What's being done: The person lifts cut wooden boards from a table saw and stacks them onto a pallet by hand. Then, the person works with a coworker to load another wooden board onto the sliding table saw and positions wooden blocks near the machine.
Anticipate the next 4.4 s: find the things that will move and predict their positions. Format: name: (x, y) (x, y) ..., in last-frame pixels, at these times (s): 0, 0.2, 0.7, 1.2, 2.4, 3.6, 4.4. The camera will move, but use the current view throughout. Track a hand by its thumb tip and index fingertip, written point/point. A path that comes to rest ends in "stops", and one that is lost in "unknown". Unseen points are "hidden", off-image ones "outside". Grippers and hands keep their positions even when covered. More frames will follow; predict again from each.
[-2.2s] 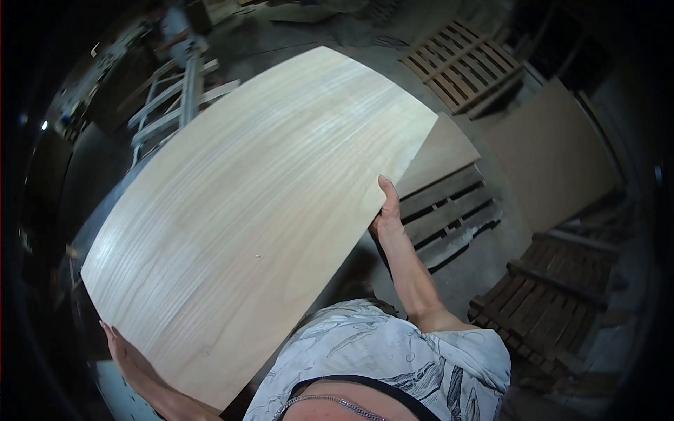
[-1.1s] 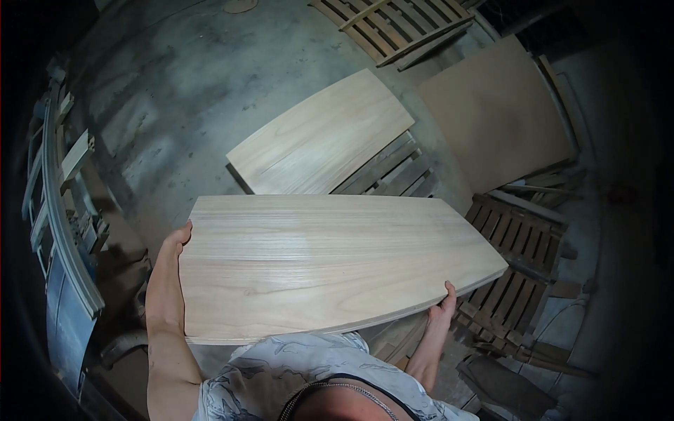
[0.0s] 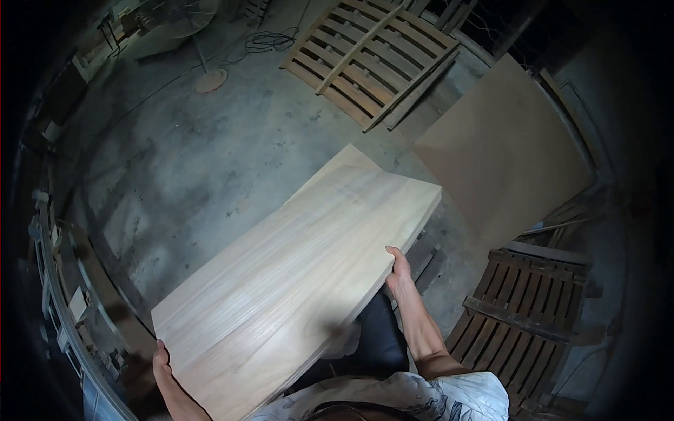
bundle of short pale wooden boards: (300, 284) (301, 264) (297, 252) (303, 247) (313, 256) (307, 271) (301, 267)
left hand: (161, 340)/(162, 339) (156, 325)/(158, 328) (163, 313)/(166, 327) (187, 327)/(185, 337) (213, 334)/(220, 340) (231, 315)/(224, 322) (237, 275)/(226, 276)
right hand: (388, 248)/(384, 246) (387, 225)/(380, 224) (384, 243)/(375, 242) (379, 257)/(371, 261) (383, 261)/(383, 272) (368, 318)/(357, 329) (336, 327)/(330, 333)

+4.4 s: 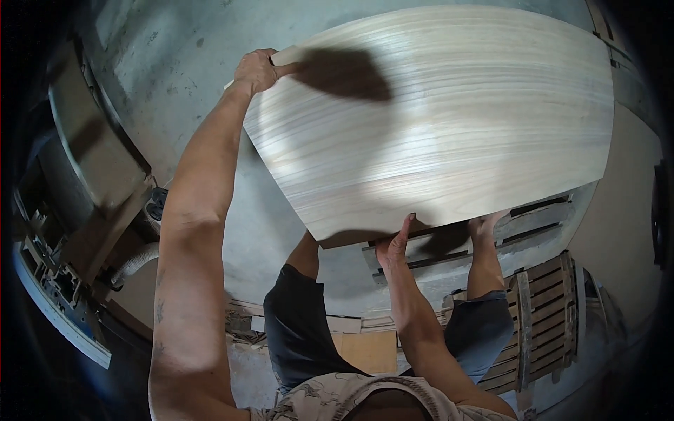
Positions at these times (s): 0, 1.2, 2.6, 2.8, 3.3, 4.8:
bundle of short pale wooden boards: (437, 116) (462, 93) stops
left hand: (301, 67)/(280, 61) (318, 184)/(325, 154) (292, 207)/(293, 188) (310, 245)/(319, 228) (335, 279)/(338, 279) (262, 251)/(260, 236)
right hand: (415, 218)/(396, 207) (309, 164)/(289, 163) (122, 326)/(144, 289) (151, 358)/(172, 320) (239, 394)/(238, 370) (136, 372)/(125, 347)

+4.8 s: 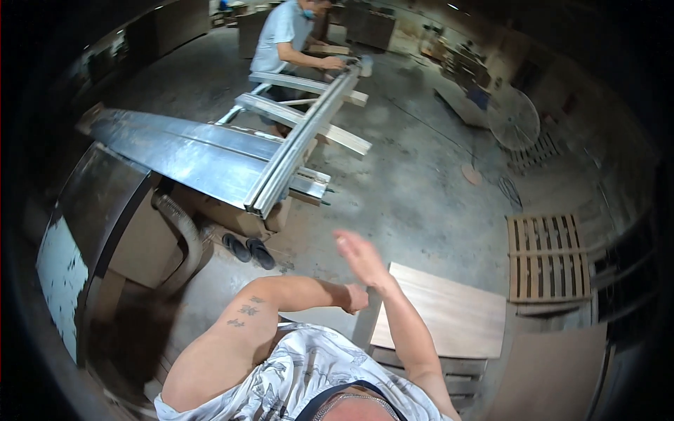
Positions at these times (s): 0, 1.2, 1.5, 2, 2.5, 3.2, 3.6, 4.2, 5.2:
left hand: (356, 313)/(361, 307) (272, 298)/(269, 291) (228, 379)/(222, 381) (301, 298)/(297, 296) (318, 289)/(316, 285) (304, 248)/(297, 230) (299, 237)/(293, 223) (278, 226)/(278, 200) (338, 189)/(333, 176)
right hand: (342, 243)/(339, 234) (329, 270)/(331, 280) (384, 337)/(386, 345) (315, 274)/(319, 277) (309, 274)/(305, 269) (323, 218)/(315, 216) (353, 249)/(348, 168) (286, 196)/(287, 182) (338, 183)/(340, 175)

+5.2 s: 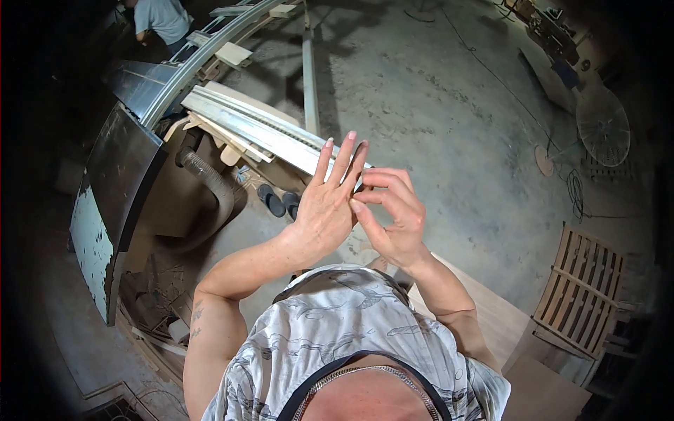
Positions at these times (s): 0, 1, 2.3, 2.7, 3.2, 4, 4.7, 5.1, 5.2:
left hand: (361, 201)/(359, 178) (450, 141)/(463, 124) (458, 72)/(464, 61) (444, 47)/(452, 33) (430, 38)/(428, 38) (418, 11)/(417, 10) outside stops
right hand: (358, 206)/(361, 198) (454, 142)/(469, 121) (465, 61)/(459, 51) (451, 34)/(447, 27) (439, 21)/(438, 16) outside outside outside outside

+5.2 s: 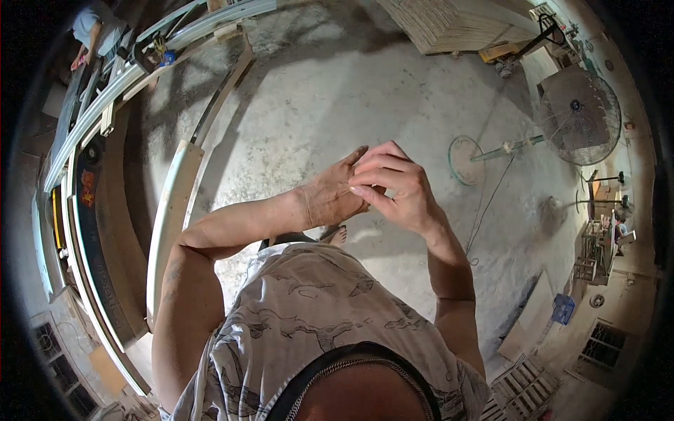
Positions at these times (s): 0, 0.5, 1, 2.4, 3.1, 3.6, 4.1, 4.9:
left hand: (358, 205)/(372, 194) (376, 159)/(382, 148) (390, 134)/(399, 116) (397, 36)/(410, 31) (360, 33)/(350, 33) (334, 71)/(332, 76) (326, 30)/(324, 34) (342, 24)/(339, 30)
right hand: (356, 187)/(357, 179) (374, 117)/(379, 115) (380, 82)/(378, 76) (395, 10)/(394, 11) (406, 1)/(404, 1) outside outside outside

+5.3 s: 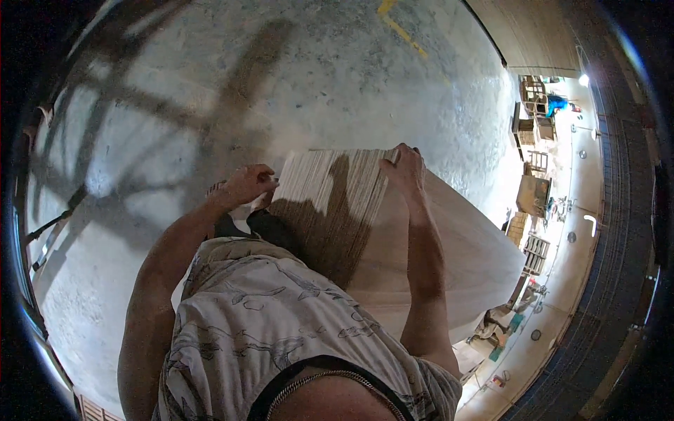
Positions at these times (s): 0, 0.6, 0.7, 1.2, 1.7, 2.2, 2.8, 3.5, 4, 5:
bundle of long plywood boards: (451, 244) (451, 244) (451, 244) (451, 246) (452, 248) (442, 254) (442, 257) (452, 261) (470, 271) (472, 270)
left hand: (274, 185)/(268, 174) (327, 201)/(319, 191) (323, 202)/(315, 193) (383, 209)/(371, 199) (380, 203)/(356, 198) (361, 184)/(342, 178) (368, 135)/(353, 142) (326, 161)/(336, 170) (270, 226)/(272, 228) (418, 202)/(428, 180)
right hand: (384, 162)/(398, 154) (385, 166)/(397, 154) (385, 166)/(397, 155) (386, 172)/(400, 158) (373, 166)/(390, 157) (400, 255)/(412, 255) (343, 321)/(335, 307) (374, 321)/(369, 307) (395, 349)/(381, 332) (399, 365)/(382, 345)

